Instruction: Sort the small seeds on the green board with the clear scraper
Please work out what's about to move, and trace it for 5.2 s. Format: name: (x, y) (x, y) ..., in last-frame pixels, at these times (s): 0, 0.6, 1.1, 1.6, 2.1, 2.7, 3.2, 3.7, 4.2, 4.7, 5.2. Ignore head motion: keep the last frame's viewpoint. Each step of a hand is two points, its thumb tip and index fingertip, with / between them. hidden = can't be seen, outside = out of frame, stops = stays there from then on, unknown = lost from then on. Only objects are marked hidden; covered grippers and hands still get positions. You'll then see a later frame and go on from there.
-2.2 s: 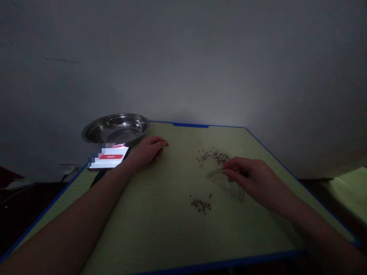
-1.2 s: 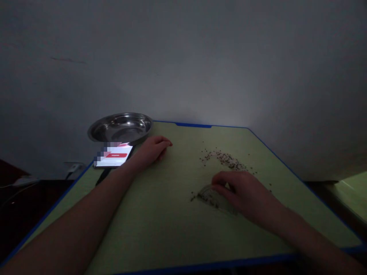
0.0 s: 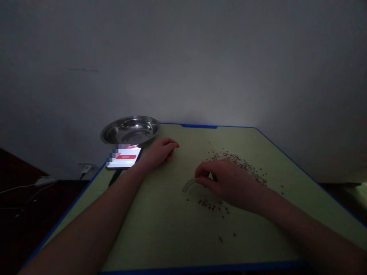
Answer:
clear plastic protractor scraper: (202, 189) (214, 194) (221, 202) (227, 208) (228, 189) (218, 195) (217, 198) (218, 200) (217, 206) (222, 200) (215, 205)
small dark and pale seeds: (211, 205) (213, 207) (214, 208) (213, 210) (214, 196) (216, 195) (215, 197) (216, 199) (217, 198) (219, 198) (219, 194)
right hand: (200, 179)/(197, 181) (209, 182)/(208, 186) (217, 189)/(215, 193) (220, 196)/(220, 202) (223, 176)/(221, 181) (214, 182)/(213, 187) (212, 186)/(211, 190) (216, 186)/(213, 191) (212, 192)/(211, 198) (216, 187)/(215, 192) (212, 191)/(209, 197)

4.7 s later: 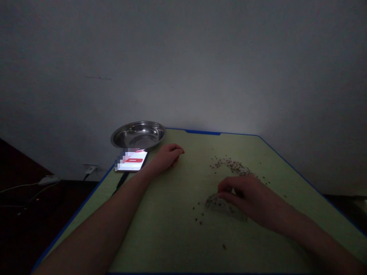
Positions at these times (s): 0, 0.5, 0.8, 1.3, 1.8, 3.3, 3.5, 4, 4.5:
clear plastic protractor scraper: (226, 207) (219, 212) (229, 200) (228, 223) (219, 200) (212, 201) (210, 211) (211, 229) (214, 255)
small dark and pale seeds: (223, 205) (223, 201) (225, 199) (240, 172) (233, 168) (245, 174) stops
right hand: (220, 194)/(219, 199) (216, 198)/(213, 203) (226, 188)/(225, 192) (220, 205)/(219, 211) (215, 187)/(215, 192) (208, 189)/(206, 193) (205, 199)/(204, 202) (203, 213)/(202, 217) (205, 236)/(204, 240)

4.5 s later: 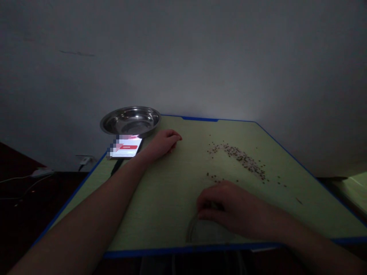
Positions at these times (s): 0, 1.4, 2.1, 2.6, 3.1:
clear plastic protractor scraper: (210, 230) (286, 180) (296, 198) (282, 192) (280, 191)
right hand: (201, 214)/(200, 218) (288, 169)/(285, 173) (298, 182)/(294, 187) (285, 178)/(280, 182) (282, 178)/(278, 180)

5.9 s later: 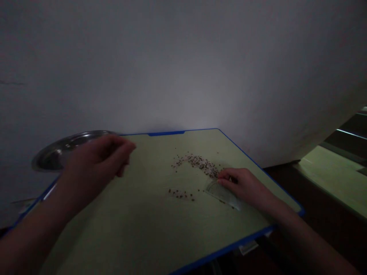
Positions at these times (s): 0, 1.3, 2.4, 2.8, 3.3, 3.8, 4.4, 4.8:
clear plastic protractor scraper: (222, 195) (217, 199) (175, 190) (192, 174) (193, 179) (211, 174) (214, 188) (215, 196)
small dark and pale seeds: (198, 167) (198, 167) (192, 166) (187, 174) (190, 172) (197, 168) stops
left hand: (124, 161)/(126, 161) (142, 163)/(139, 165) stops
right hand: (220, 179)/(219, 183) (211, 185)/(211, 191) (174, 179)/(175, 180) (185, 164)/(185, 165) (195, 171)/(193, 169) (210, 164)/(207, 167) (210, 179)/(206, 183) (211, 185)/(206, 188)

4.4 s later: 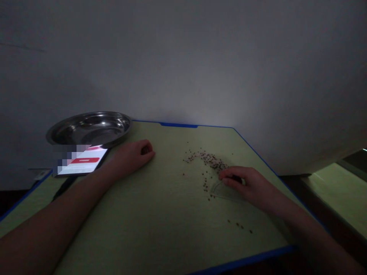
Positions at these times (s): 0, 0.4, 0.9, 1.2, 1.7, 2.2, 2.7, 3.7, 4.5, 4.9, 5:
clear plastic protractor scraper: (228, 191) (228, 199) (236, 204) (231, 203) (224, 194) (218, 194) (255, 217) (194, 240) (242, 239) (210, 248) (204, 248)
right hand: (224, 180)/(219, 183) (224, 187)/(219, 189) (231, 192)/(226, 195) (225, 191)/(220, 194) (222, 183)/(218, 186) (213, 182)/(209, 186) (253, 200)/(250, 198) (186, 221)/(185, 219) (238, 217)/(230, 214) (206, 225)/(198, 223) (199, 226)/(191, 224)

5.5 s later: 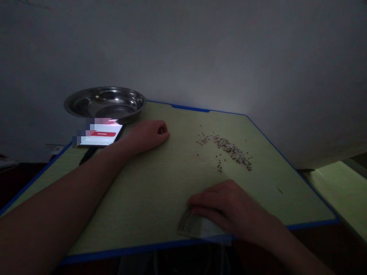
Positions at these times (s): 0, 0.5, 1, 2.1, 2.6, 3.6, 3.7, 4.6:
clear plastic protractor scraper: (204, 227) (226, 168) (239, 136) (212, 153) (180, 141) (201, 123) (200, 126) (240, 142)
right hand: (194, 214)/(189, 213) (223, 152)/(227, 163) (240, 126)/(238, 131) (211, 140)/(207, 142) (184, 129)/(179, 128) (202, 121)/(199, 123) (205, 126)/(202, 127) (241, 135)/(238, 137)

